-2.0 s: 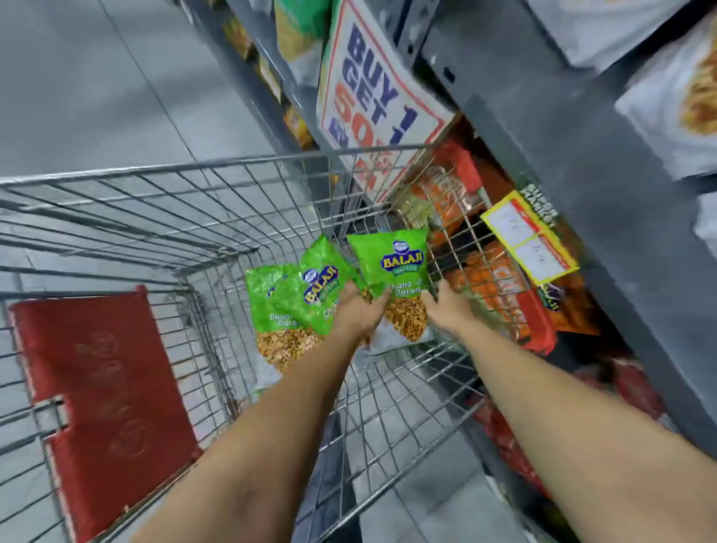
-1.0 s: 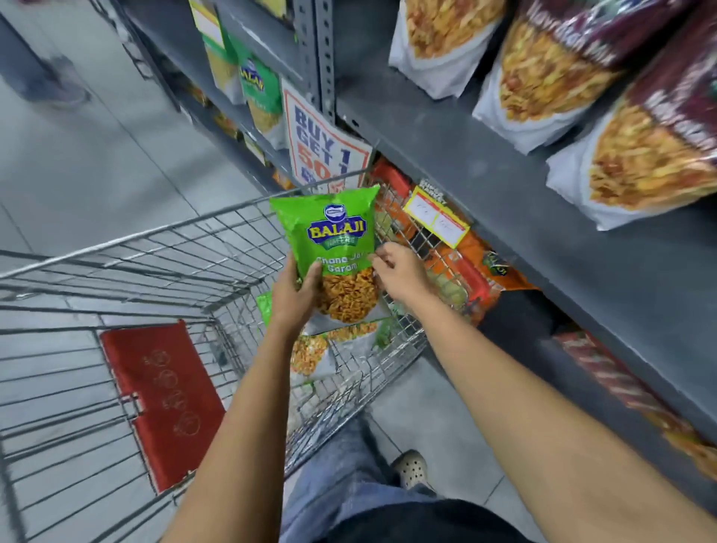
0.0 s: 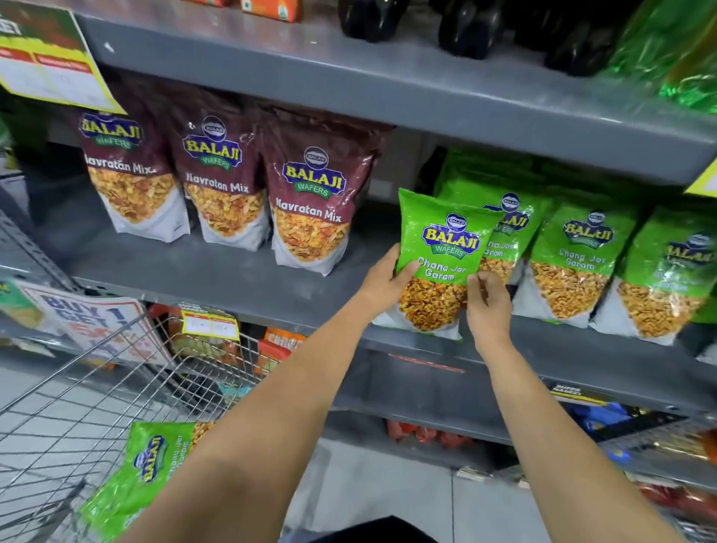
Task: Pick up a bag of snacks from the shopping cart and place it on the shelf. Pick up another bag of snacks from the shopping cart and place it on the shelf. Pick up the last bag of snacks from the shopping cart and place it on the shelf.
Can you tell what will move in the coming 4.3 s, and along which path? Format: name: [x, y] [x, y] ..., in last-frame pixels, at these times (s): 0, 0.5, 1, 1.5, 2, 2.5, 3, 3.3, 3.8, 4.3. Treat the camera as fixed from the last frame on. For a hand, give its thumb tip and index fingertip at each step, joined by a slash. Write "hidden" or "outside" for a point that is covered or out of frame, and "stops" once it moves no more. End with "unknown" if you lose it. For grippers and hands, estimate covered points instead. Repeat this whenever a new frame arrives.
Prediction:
green Balaji snack bag: [159, 457] [159, 457] [159, 457] [165, 461] [122, 415] [245, 264] [513, 270] [508, 287] [499, 290] [499, 290]
left hand: [419, 263]/[414, 251] [280, 298]/[249, 276] [146, 467]/[141, 506] [169, 482]/[172, 501] [110, 444]/[107, 450] [207, 273]/[209, 279] [480, 262]/[470, 264] [482, 272]/[472, 282] [352, 273]/[341, 257] [88, 443]/[68, 441]
right hand: [471, 279]/[467, 284] [305, 284]/[329, 267] [149, 417]/[171, 400] [192, 431]/[200, 420] [180, 391]/[180, 393] [302, 264]/[297, 279] [565, 280]/[547, 290] [552, 291]/[536, 297] [420, 248]/[442, 226] [116, 402]/[132, 368]

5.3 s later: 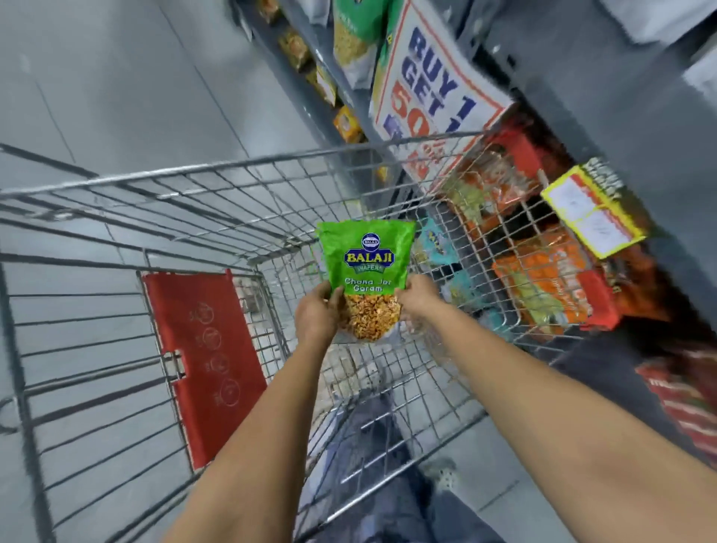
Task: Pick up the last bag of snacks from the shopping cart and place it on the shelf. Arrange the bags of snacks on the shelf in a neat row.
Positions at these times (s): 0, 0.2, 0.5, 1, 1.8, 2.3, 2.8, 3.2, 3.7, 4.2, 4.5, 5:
green Balaji snack bag: [367, 282] [415, 258] outside hidden outside hidden hidden hidden hidden hidden hidden hidden
left hand: [340, 287]/[338, 292] [376, 262]/[366, 263] [712, 263]/[662, 285] unknown
right hand: [399, 293]/[401, 293] [452, 261]/[457, 275] outside unknown

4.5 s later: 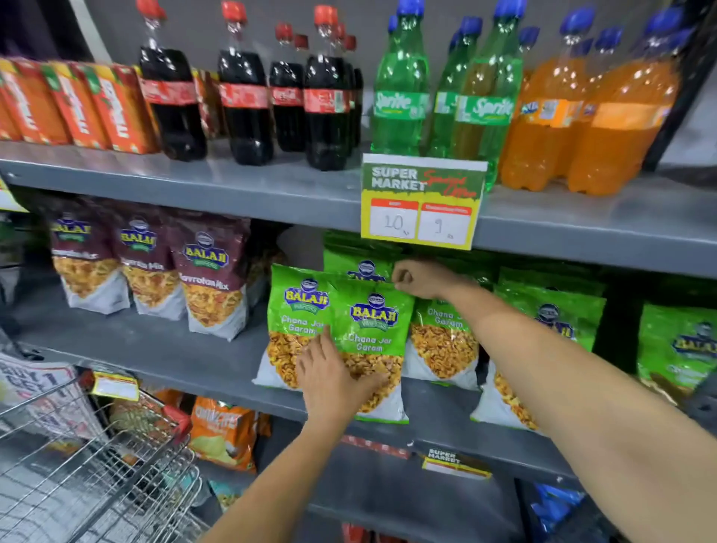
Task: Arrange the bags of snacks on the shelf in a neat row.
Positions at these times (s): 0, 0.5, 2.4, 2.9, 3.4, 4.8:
green Balaji snack bag: [297, 326] [297, 326] [297, 326] [297, 326] [305, 329] [338, 330]
green Balaji snack bag: [370, 347] [383, 351] [443, 343] [445, 344] [438, 344] [438, 344]
left hand: [391, 374]/[326, 329] [395, 407]/[334, 353] [435, 407]/[402, 367] [429, 403]/[396, 359] [324, 353]/[277, 317] [312, 276]/[315, 275]
right hand: [396, 286]/[396, 285] [424, 291]/[425, 292] [472, 282]/[477, 277] [476, 255]/[487, 258] [330, 272]/[349, 272] [327, 385]/[361, 366]

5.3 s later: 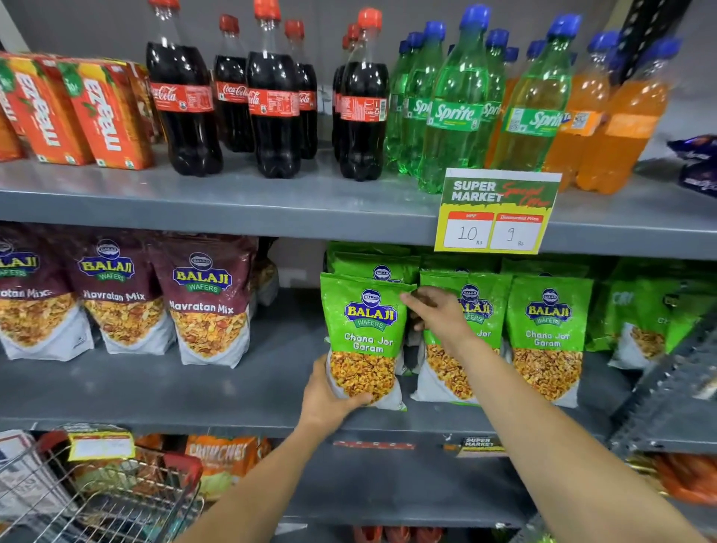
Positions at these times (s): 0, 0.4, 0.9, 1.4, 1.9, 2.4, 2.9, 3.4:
left hand: [374, 398]/[339, 359] [380, 397]/[345, 359] [377, 399]/[350, 366] [388, 389]/[361, 364] [436, 397]/[423, 375] [433, 392]/[420, 373] [449, 390]/[426, 377] [524, 394]/[499, 369]
right hand: [399, 296]/[407, 297] [407, 286]/[419, 284] [350, 277]/[361, 277] [417, 262]/[426, 261] [469, 290]/[477, 293] [465, 281]/[462, 279] [483, 266]/[482, 272] [542, 288]/[545, 288]

